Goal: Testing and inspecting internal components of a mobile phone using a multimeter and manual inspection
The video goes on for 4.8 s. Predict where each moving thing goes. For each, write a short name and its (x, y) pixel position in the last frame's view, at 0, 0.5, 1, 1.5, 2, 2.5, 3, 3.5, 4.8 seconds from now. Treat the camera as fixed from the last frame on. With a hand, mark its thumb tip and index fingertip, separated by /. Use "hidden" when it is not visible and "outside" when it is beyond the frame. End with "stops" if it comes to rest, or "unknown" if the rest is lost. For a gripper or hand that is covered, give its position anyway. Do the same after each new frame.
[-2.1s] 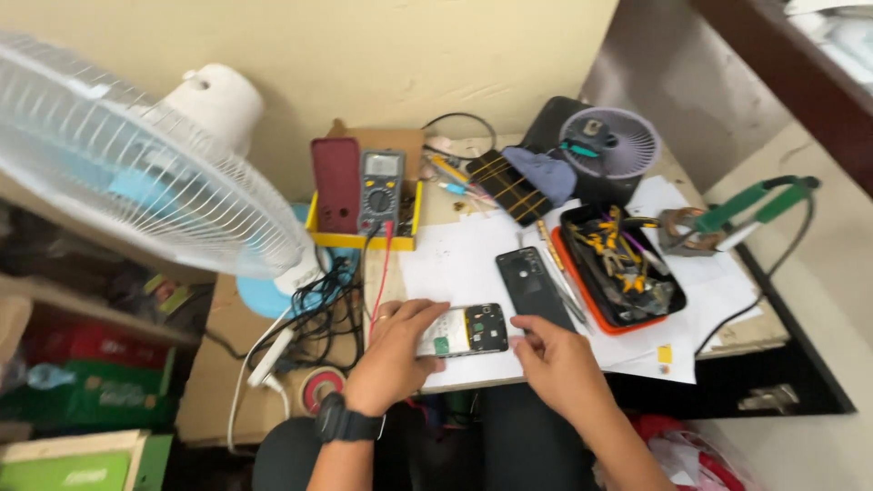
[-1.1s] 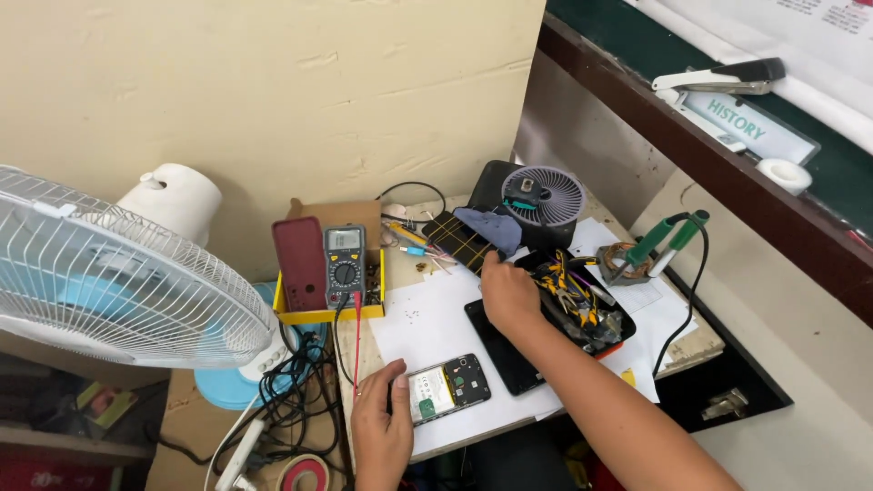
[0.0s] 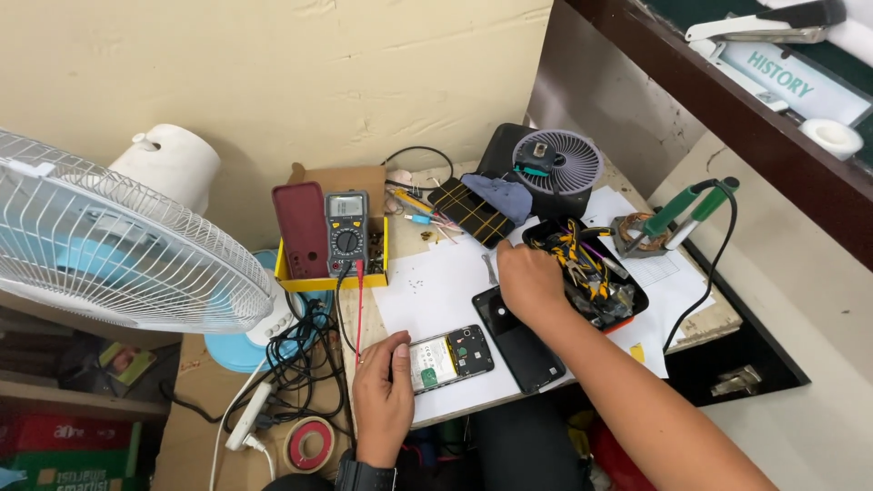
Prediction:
small gold precision screwdriver: hidden (508, 249) (486, 253) (454, 256) (432, 239) (432, 240) (432, 240) (456, 263) (406, 257)
left hand: (402, 350)/(408, 337) (402, 349)/(409, 337) (400, 346)/(409, 337) (399, 346)/(408, 336) (400, 347)/(407, 337) (400, 346)/(408, 337) (401, 346)/(409, 337) (422, 358)/(419, 343) (435, 361)/(427, 349)
right hand: (522, 269)/(510, 264) (529, 281)/(518, 277) (489, 250)/(485, 251) (439, 273)/(444, 262) (421, 259)/(424, 244) (419, 259)/(424, 246) (421, 260)/(422, 246) (443, 288)/(446, 273) (420, 265)/(427, 275)

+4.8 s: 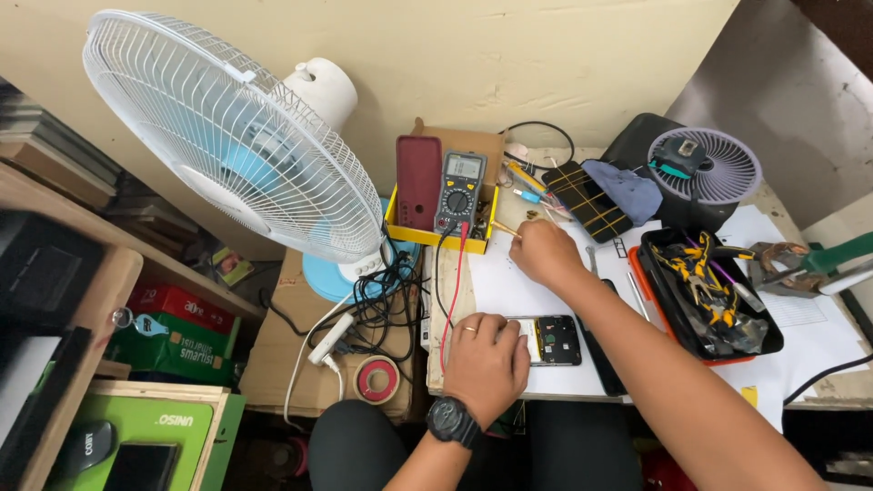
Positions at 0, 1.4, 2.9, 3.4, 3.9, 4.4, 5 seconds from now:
small gold precision screwdriver: (509, 230) (572, 304) (541, 303) (543, 307) (535, 303) stops
left hand: (524, 338)/(517, 325) (561, 394)/(529, 327) stops
right hand: (520, 242)/(523, 253) (566, 310)/(567, 318) (543, 307)/(538, 308) (548, 310)/(539, 313) stops

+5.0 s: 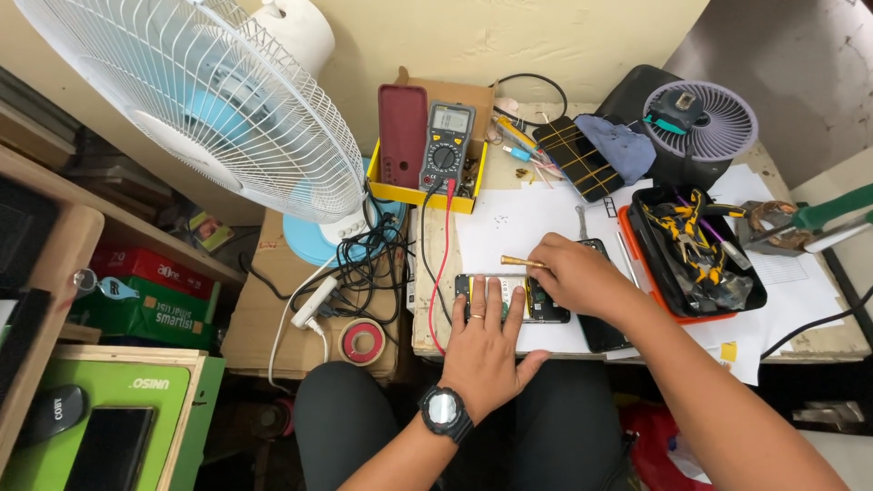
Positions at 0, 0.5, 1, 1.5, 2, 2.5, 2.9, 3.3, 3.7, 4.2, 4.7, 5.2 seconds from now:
small gold precision screwdriver: (522, 262) (523, 264) (521, 262) (523, 265) (521, 271) (525, 268) (518, 270) (514, 270) (526, 267) (530, 249) (580, 245) (569, 246)
right hand: (532, 269)/(533, 275) (532, 271)/(530, 274) (532, 270)/(532, 272) (534, 271)/(534, 273) (534, 276)/(537, 277) (538, 274)/(536, 280) (539, 275)/(555, 284) (538, 272)/(548, 284) (542, 276)/(540, 279) (546, 260)/(536, 251) (562, 255)/(571, 247) (555, 257)/(561, 250)

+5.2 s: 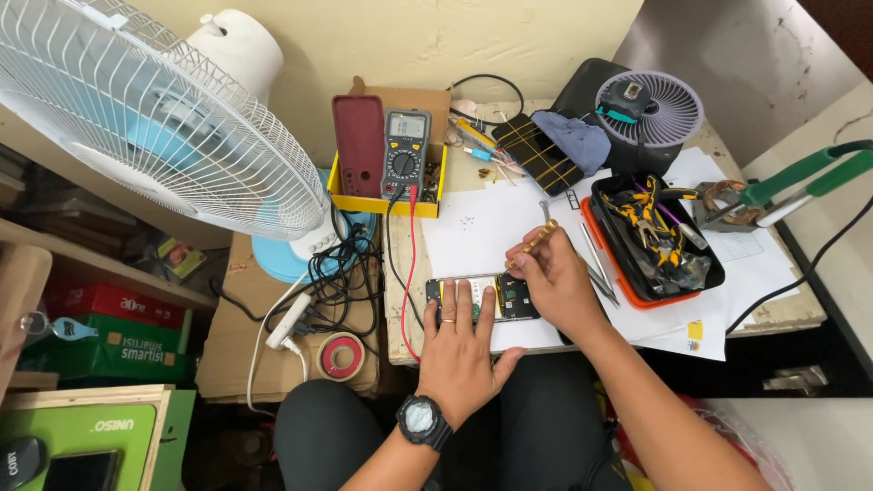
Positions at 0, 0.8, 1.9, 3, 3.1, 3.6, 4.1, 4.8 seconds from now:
small gold precision screwdriver: (532, 243) (512, 247) (508, 254) (338, 350) (336, 319) (326, 313) (351, 385) (503, 395)
left hand: (522, 348)/(490, 287) (521, 348)/(496, 289) (521, 348)/(495, 288) (284, 343)/(279, 331) (301, 327)/(283, 311) (303, 327)/(283, 310) (284, 337)/(294, 335) (427, 450)/(429, 447)
right hand: (520, 254)/(525, 246) (511, 256)/(502, 214) (507, 260)/(498, 233) (322, 358)/(333, 356) (329, 328)/(331, 316) (333, 320)/(341, 320) (337, 396)/(333, 378) (485, 409)/(476, 392)

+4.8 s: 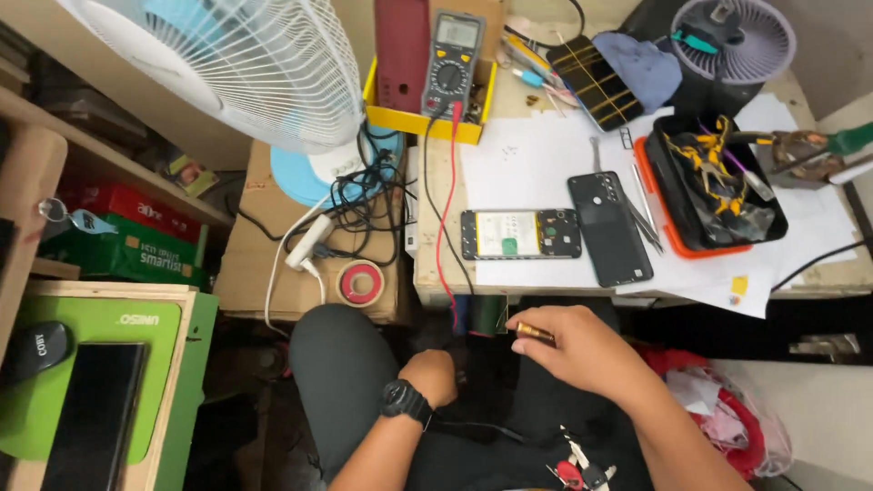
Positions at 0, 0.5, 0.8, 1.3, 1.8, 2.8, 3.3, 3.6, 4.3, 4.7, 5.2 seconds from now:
small gold precision screwdriver: (536, 333) (540, 329) (619, 255) (546, 154) (510, 144) (568, 209) (558, 231) (546, 228) (554, 225) stops
left hand: (443, 382)/(444, 380) (474, 387)/(474, 369) (529, 318)/(539, 297) (535, 241)/(532, 219) (533, 237)/(530, 216) (553, 257)/(543, 210) (525, 257)/(517, 211) (531, 253)/(519, 213) (532, 255)/(526, 217) (529, 257)/(522, 219) (530, 258)/(519, 222)
right hand: (517, 344)/(507, 328) (526, 341)/(526, 336) (611, 269)/(586, 256) (538, 158)/(537, 159) (519, 149)/(522, 150) (566, 217)/(565, 222) (560, 242)/(556, 235) (549, 241)/(549, 234) (556, 238)/(555, 232) (560, 238)/(561, 234) (560, 237)/(561, 236)

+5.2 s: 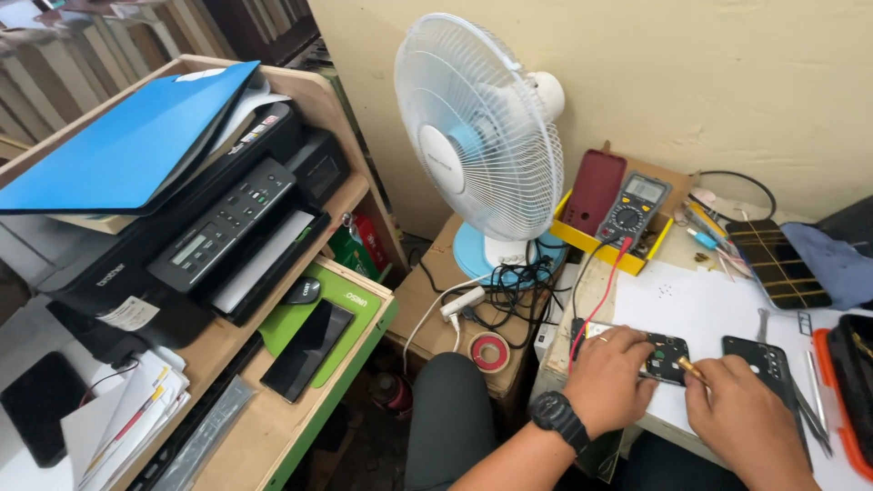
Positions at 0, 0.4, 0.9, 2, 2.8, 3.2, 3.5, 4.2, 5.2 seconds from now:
small gold precision screwdriver: (693, 371) (684, 370) (686, 366) (716, 379) (705, 384) (698, 380) (692, 378) (690, 368) (747, 407)
left hand: (654, 383)/(652, 348) (651, 384)/(653, 343) (651, 386)/(652, 346) (649, 386)/(654, 344) (651, 384)/(652, 344) (652, 385)/(654, 343) (650, 385)/(656, 344) (653, 375)/(656, 341) (642, 376)/(656, 321)
right hand: (693, 382)/(695, 384) (683, 381)/(688, 379) (684, 378)/(688, 372) (704, 384)/(706, 377) (699, 390)/(694, 383) (698, 390)/(698, 382) (699, 392)/(703, 391) (695, 378)/(698, 370) (720, 398)/(710, 400)

